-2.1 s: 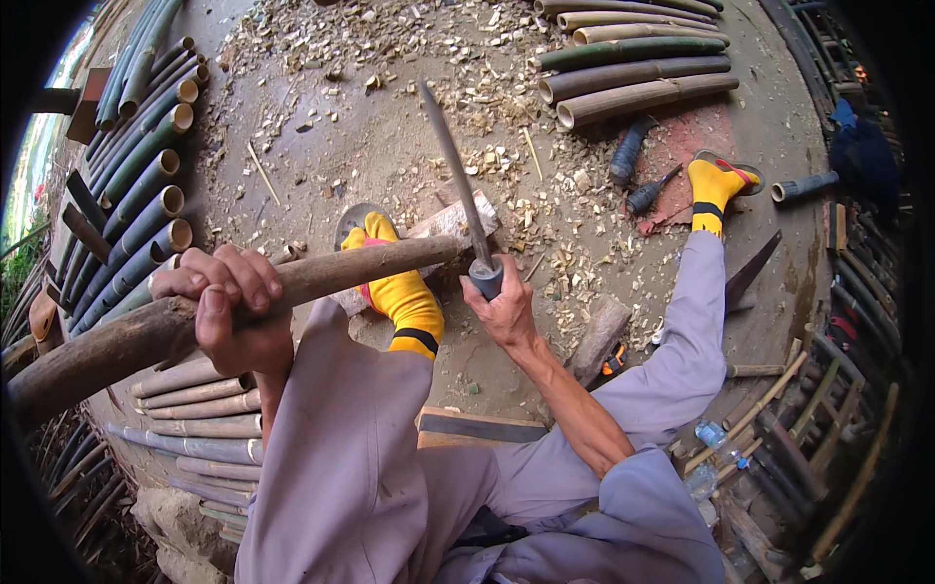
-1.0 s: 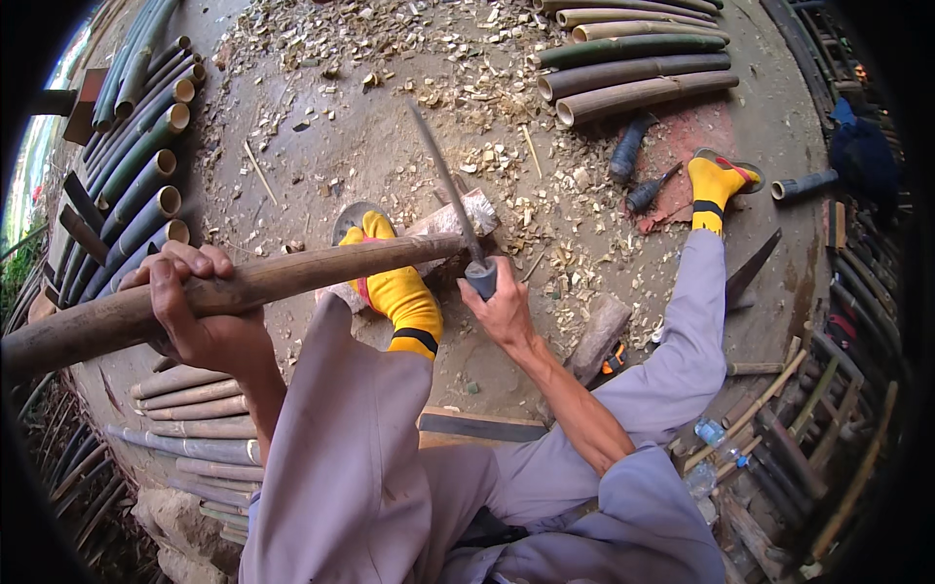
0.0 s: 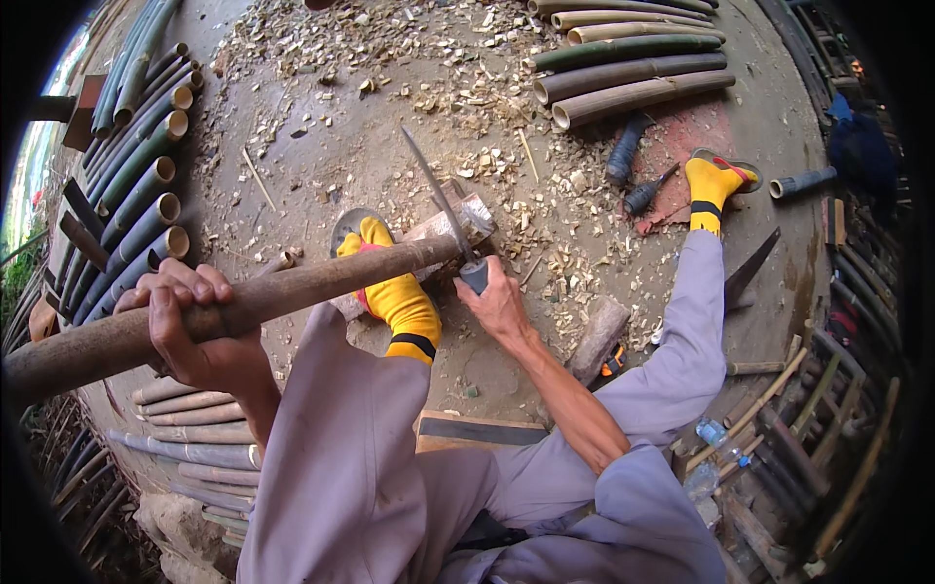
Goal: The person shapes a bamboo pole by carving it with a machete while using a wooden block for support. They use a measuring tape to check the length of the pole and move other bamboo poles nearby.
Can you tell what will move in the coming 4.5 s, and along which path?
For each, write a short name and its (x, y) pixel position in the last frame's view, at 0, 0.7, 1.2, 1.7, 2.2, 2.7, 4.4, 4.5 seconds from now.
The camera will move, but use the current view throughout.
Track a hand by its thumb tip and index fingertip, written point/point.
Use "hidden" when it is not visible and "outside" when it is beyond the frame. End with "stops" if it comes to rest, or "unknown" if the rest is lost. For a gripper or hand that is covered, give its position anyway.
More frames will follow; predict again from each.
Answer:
brown bamboo pole: (256, 302) (258, 305) (263, 315) (222, 272) (39, 177) (192, 252) (326, 301) (326, 301)
machete: (449, 215) (451, 206) (463, 204) (443, 217) (443, 214) (479, 220) (456, 249) (456, 249)
left hand: (158, 292)/(149, 283) (157, 306)/(135, 288) (174, 344)/(146, 316) (203, 260)/(154, 214) (56, 188)/(46, 150) (94, 256)/(110, 197) (416, 261)/(431, 253) (413, 258)/(429, 249)
right hand: (460, 280)/(480, 266) (456, 278)/(478, 265) (460, 284)/(483, 268) (457, 282)/(479, 266) (453, 277)/(475, 262) (481, 303)/(502, 284) (748, 347)/(760, 338) (760, 358)/(771, 350)

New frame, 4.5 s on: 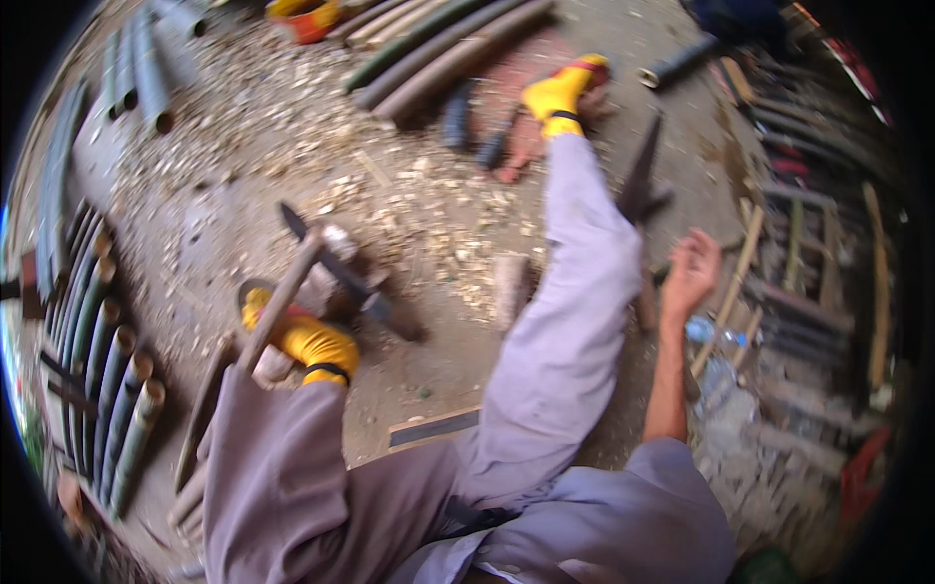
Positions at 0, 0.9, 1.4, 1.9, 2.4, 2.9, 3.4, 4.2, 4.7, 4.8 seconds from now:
brown bamboo pole: (251, 350) (251, 350) (241, 390) (241, 386) (260, 365) (284, 346) (304, 345) (294, 347) (284, 352) (284, 350)
orange and black tape measure: hidden hidden (710, 228) (270, 367) (313, 361) (337, 343) (433, 199) (425, 202) stops
left hand: (315, 298)/(326, 286) (285, 328)/(270, 307) (254, 337)/(259, 323) (286, 314)/(296, 307) (196, 442)/(201, 440) (202, 431)/(205, 439) (201, 438)/(208, 441) stops
right hand: (683, 244)/(692, 232) (589, 304)/(594, 288) (684, 211)/(693, 186) (313, 334)/(294, 311) (393, 288)/(365, 270) (321, 366)/(290, 351) (420, 207)/(403, 188) (410, 209)/(396, 188) (399, 215)/(387, 194) (403, 216)/(391, 196)

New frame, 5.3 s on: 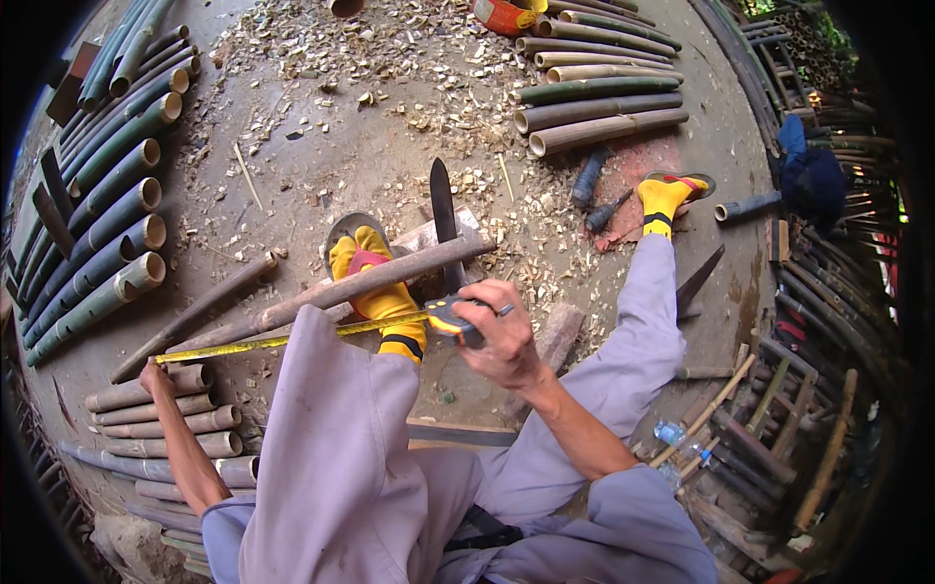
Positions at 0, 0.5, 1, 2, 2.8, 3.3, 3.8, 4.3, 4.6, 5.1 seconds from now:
brown bamboo pole: (310, 302) (310, 302) (296, 299) (229, 306) (360, 301) (345, 308) (362, 305) (382, 293) (360, 299) (334, 306)
machete: (449, 241) (449, 241) (449, 241) (458, 262) (438, 217) (443, 219) (457, 216) (466, 204) (452, 215) (451, 211)
orange and black tape measure: (454, 320) (459, 345) (512, 335) hidden hidden hidden hidden hidden (510, 349) (510, 349)
left hand: (149, 351)/(153, 353) (368, 327)/(364, 314) (283, 301)/(288, 304) (198, 327)/(183, 285) (258, 364)/(257, 358) (251, 390)/(244, 378) (299, 423)/(274, 394) (323, 409)/(295, 383) (225, 370)/(214, 346) (207, 359)/(204, 350)
right hand: (463, 330)/(461, 308) (469, 357)/(471, 329) (516, 333)/(528, 302) (462, 324)/(481, 303) (441, 283)/(458, 267) (446, 288)/(463, 268) (448, 295)/(470, 274) (460, 296)/(483, 269) (453, 280)/(467, 274) (451, 289)/(466, 275)

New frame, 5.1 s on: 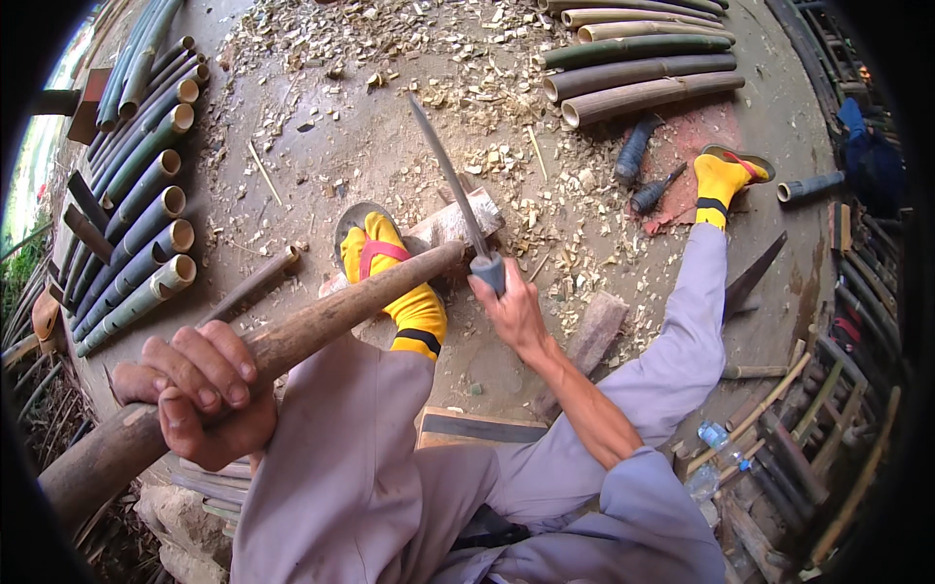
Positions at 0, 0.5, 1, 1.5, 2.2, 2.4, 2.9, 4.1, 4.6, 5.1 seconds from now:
brown bamboo pole: (285, 343) (293, 342) (288, 339) (276, 333) (263, 327) (274, 337) (278, 334) (266, 346) (294, 356) (275, 344)
machete: (463, 201) (456, 200) (471, 182) (452, 205) (467, 182) (451, 205) (470, 195) (467, 191) (444, 211) (435, 208)
left hand: (163, 406)/(165, 394) (181, 434)/(171, 420) (189, 430)/(170, 415) (212, 425)/(165, 371) (143, 397)/(108, 354) (167, 412)/(113, 371) (198, 437)/(109, 377) (155, 435)/(110, 394) (238, 473)/(125, 418) (145, 460)/(107, 425)

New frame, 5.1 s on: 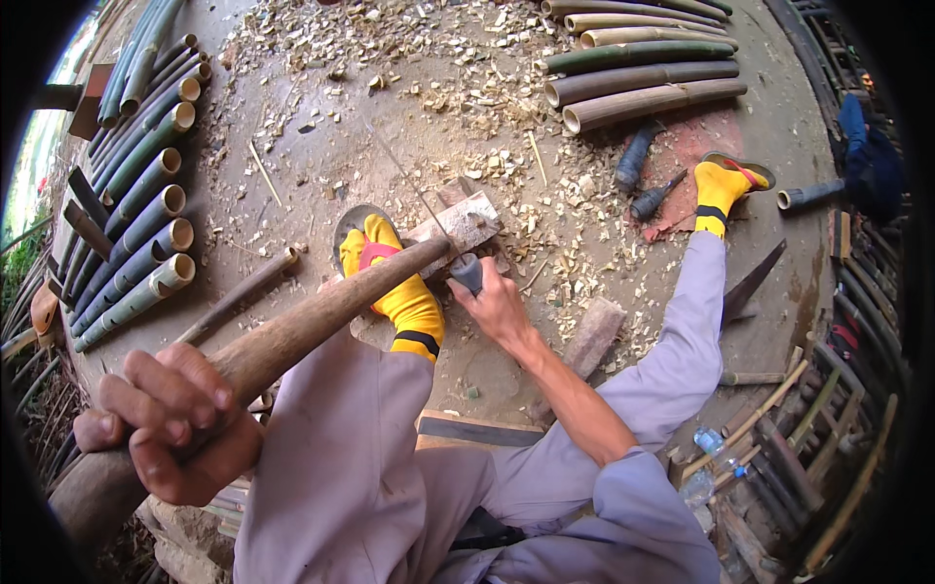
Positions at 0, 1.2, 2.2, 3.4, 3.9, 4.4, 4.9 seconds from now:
brown bamboo pole: (270, 350) (277, 368) (276, 356) (241, 333) (233, 325) (231, 309) (229, 309)
machete: (431, 213) (441, 219) (441, 215) (456, 246) (461, 199) (459, 204) (468, 191)
left hand: (146, 462)/(109, 428) (226, 520)/(163, 468) (196, 485)/(156, 441) (101, 386)/(112, 363) (128, 409)/(109, 333) (111, 340)/(107, 302) (120, 352)/(105, 315)

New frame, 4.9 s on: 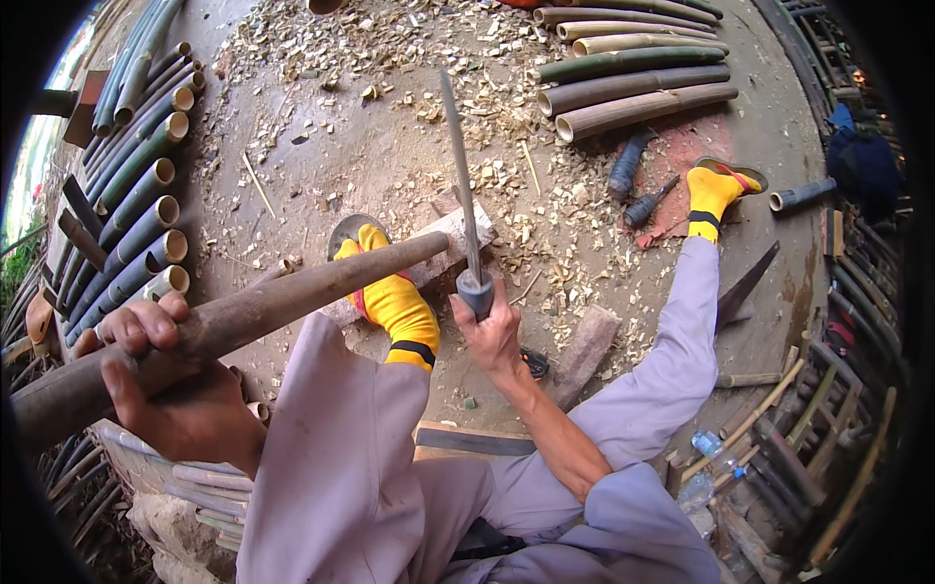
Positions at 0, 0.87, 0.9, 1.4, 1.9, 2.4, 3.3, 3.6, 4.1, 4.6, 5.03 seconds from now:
brown bamboo pole: (226, 323) (219, 313) (213, 312) (184, 312) (171, 335) (80, 295) (352, 280) (343, 293) (322, 278) (334, 242) (381, 262)
machete: (466, 201) (461, 215) (471, 221) (641, 274) (595, 292) hidden (674, 239) (681, 237) stops
notched wooden support block: (430, 258) (430, 258) (430, 258) (430, 258) (430, 258) (430, 258) (430, 258) (430, 258) (375, 274) (418, 115) (416, 113)
left hand: (116, 366)/(100, 327) (131, 328)/(118, 319) (134, 321)/(122, 310) (175, 312)/(152, 303) (174, 301)/(162, 303) (54, 288)/(50, 231) (341, 313)/(333, 278) (331, 330)/(319, 295) (313, 344)/(290, 314) (330, 293)/(309, 259) (382, 279)/(375, 252)
right hand: (451, 292)/(472, 284) (457, 284)/(473, 283) (467, 288)/(479, 286) (602, 335)/(604, 321) (575, 370)/(577, 338) (861, 394)/(867, 379) (647, 264)/(672, 253) (517, 278)/(522, 246) (448, 256)/(419, 216) (497, 156)/(512, 118) (527, 379)/(531, 344)

